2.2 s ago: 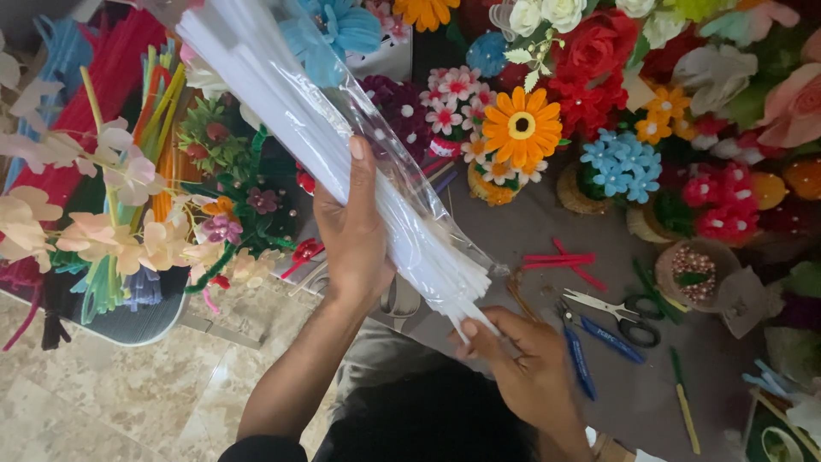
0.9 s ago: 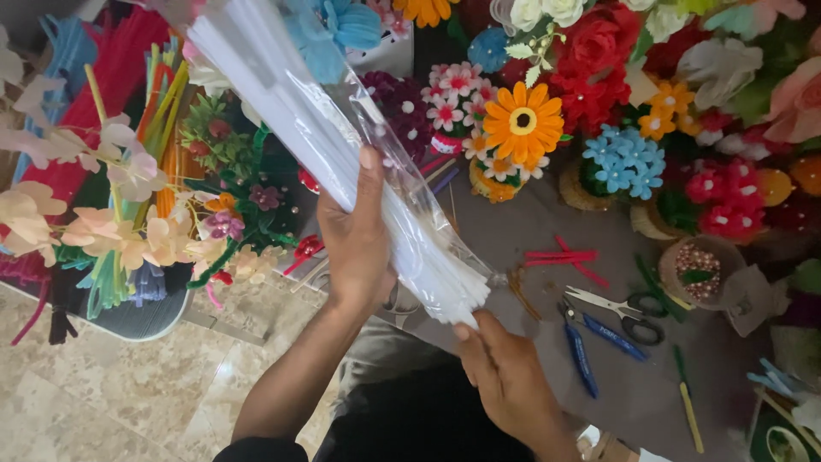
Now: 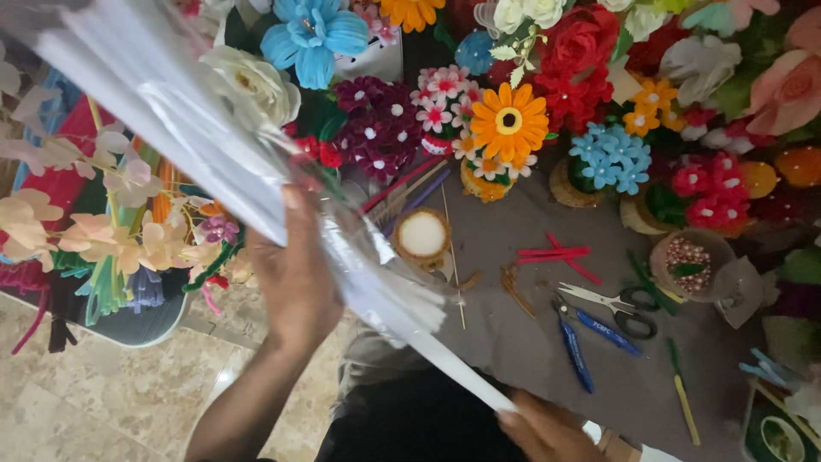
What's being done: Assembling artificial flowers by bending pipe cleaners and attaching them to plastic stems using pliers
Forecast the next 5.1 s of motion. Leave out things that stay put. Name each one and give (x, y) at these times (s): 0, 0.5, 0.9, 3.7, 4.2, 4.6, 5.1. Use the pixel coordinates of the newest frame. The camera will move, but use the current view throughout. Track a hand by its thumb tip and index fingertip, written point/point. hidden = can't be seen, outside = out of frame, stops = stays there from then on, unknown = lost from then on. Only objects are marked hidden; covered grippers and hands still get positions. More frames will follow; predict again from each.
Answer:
clear bag of white pipe cleaners: (244, 167) (358, 375) outside hidden hidden hidden hidden
small bunch of white pipe cleaners: (452, 366) (564, 339) (532, 304) (472, 257) (470, 256) (469, 255) (472, 263)
left hand: (297, 192)/(311, 180) (289, 353)/(277, 301) outside/(44, 424) unknown
right hand: (507, 409)/(501, 411) (578, 409)/(565, 421) (521, 356)/(503, 375) (450, 273)/(457, 282) (449, 276)/(448, 290) (453, 277)/(450, 286) (461, 292)/(457, 296)

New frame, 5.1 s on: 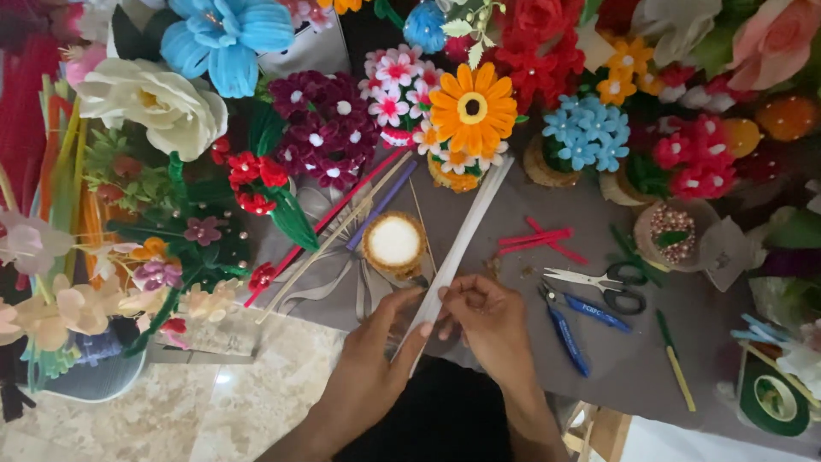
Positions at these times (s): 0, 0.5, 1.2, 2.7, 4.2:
small bunch of white pipe cleaners: (452, 263) (448, 261) (453, 261) (518, 198) (518, 198)
single white pipe cleaner: hidden (470, 267) (553, 337) (567, 260) (602, 270)
left hand: (425, 331)/(422, 295) (436, 303)/(439, 300) (443, 310)/(445, 290) (490, 276)/(486, 287) (531, 272)/(524, 266)
right hand: (443, 294)/(440, 299) (458, 292)/(458, 303) (546, 403)/(544, 410) (608, 272)/(605, 268) (579, 227)/(577, 219)

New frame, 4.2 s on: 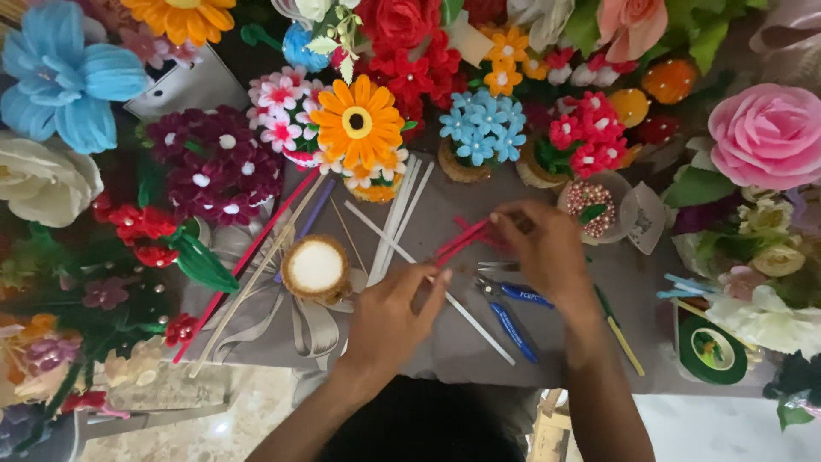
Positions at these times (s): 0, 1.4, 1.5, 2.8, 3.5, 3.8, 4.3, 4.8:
short red pipe cleaner piece: (464, 236) (481, 256) (478, 257) (468, 251) (445, 222) stops
short red pipe cleaner piece: (455, 249) (455, 249) (455, 249) (455, 249) (455, 249) (455, 249) (483, 253) (466, 255)
left hand: (447, 276)/(440, 271) (471, 260)/(477, 262) (469, 265)/(474, 265) (473, 261)/(476, 263) (458, 250)/(456, 242) (467, 262)/(455, 256) (482, 248)/(487, 251) (475, 253)/(484, 253)
right hand: (494, 220)/(492, 213) (495, 258)/(493, 258) (493, 262)/(489, 261) (499, 261)/(501, 254) (497, 229)/(497, 228) (487, 237)/(490, 231) (494, 253)/(490, 248) (496, 255)/(492, 247)

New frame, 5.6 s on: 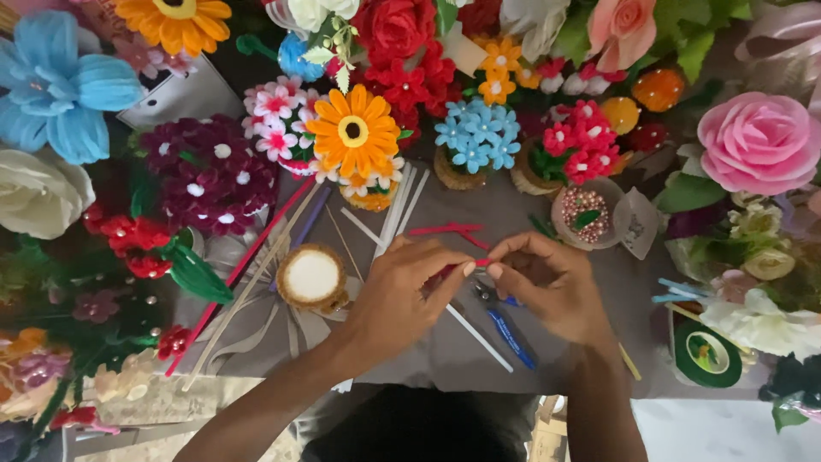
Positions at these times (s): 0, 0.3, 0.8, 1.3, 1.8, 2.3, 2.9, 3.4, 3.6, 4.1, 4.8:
short red pipe cleaner piece: (477, 263) (477, 262) (482, 267) (470, 267) (450, 222) (458, 236) stops
short red pipe cleaner piece: (473, 239) (473, 239) (473, 239) (473, 239) (473, 239) (487, 243) (504, 277) (494, 274) stops
left hand: (468, 267)/(477, 267) (465, 267)/(476, 263) (470, 271)/(479, 270) (463, 270)/(474, 265) (441, 249)/(438, 229) (450, 269)/(451, 250) (493, 284)/(497, 277) (473, 278)/(484, 278) (473, 276)/(482, 274) (458, 272)/(466, 272) (473, 280)/(481, 273)
right hand: (494, 269)/(493, 263) (492, 270)/(492, 263) (491, 271)/(491, 270) (491, 268)/(487, 263) (499, 237)/(501, 239) (508, 258)/(509, 254) (512, 292)/(509, 275) (517, 284)/(511, 272) (513, 284)/(511, 272) (522, 276)/(524, 271) (506, 279)/(507, 272)

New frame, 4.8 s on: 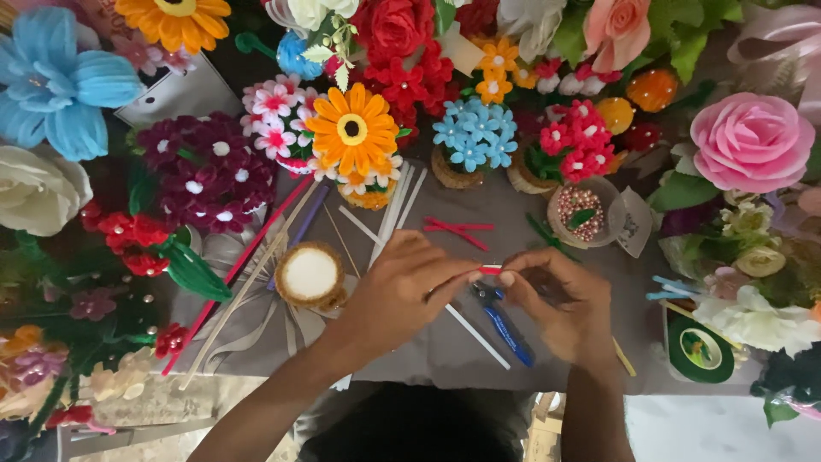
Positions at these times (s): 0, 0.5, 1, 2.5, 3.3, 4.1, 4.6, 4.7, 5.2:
single white pipe cleaner: (446, 305) (446, 305) (446, 305) (446, 305) (446, 305) (446, 305) (400, 282) (402, 283) (382, 311)
short red pipe cleaner piece: (490, 271) (486, 261) (484, 268) (467, 263) (463, 250) (462, 231) (469, 236) stops
left hand: (473, 276)/(481, 270) (453, 269)/(460, 264) (456, 272)/(463, 269) (434, 272)/(443, 263) (423, 251)/(433, 246) (353, 256)/(356, 242) (349, 282)/(346, 274) (350, 283)/(349, 278) (402, 280)/(415, 279)
right hand: (504, 276)/(506, 269) (512, 267)/(514, 261) (507, 285)/(508, 258) (505, 266)/(496, 264) (496, 262)/(494, 262) (460, 247)/(475, 236) (419, 279)/(421, 277) (424, 278)/(425, 279) (429, 316)/(429, 324)

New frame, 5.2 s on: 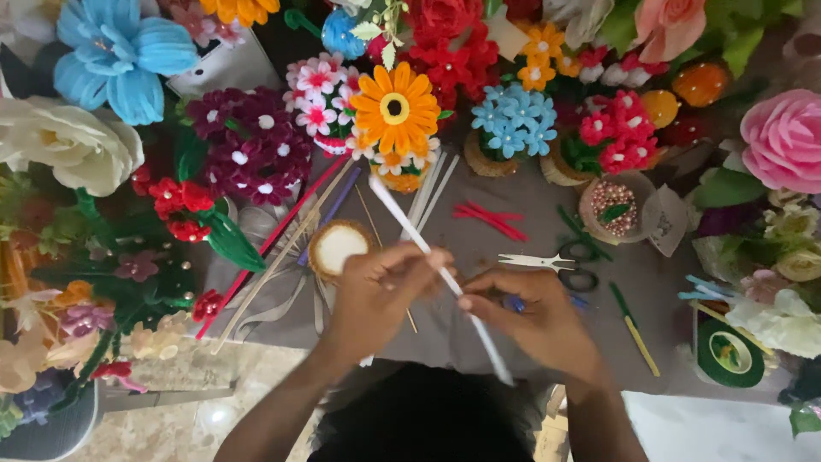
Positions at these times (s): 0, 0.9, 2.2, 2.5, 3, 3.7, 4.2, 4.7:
single white pipe cleaner: (444, 273) (342, 303) (340, 301) (348, 302) (421, 346) (448, 324) (494, 311) (541, 297)
brown twine scraps: hidden (435, 269) (446, 292) (448, 293) (440, 259) (484, 269) hidden hidden
left hand: (438, 260)/(448, 260) (357, 273)/(365, 284) (345, 269)/(351, 277) (358, 283)/(364, 292) (437, 336)/(451, 316) (436, 335)/(442, 324) (475, 298)/(487, 309) (517, 262)/(531, 269)
right hand: (460, 298)/(459, 306) (439, 265)/(437, 255) (454, 299)/(458, 296) (459, 298)/(462, 298) (454, 268)/(449, 264) (486, 279)/(500, 284) (715, 340)/(719, 335) (633, 350)/(625, 339)

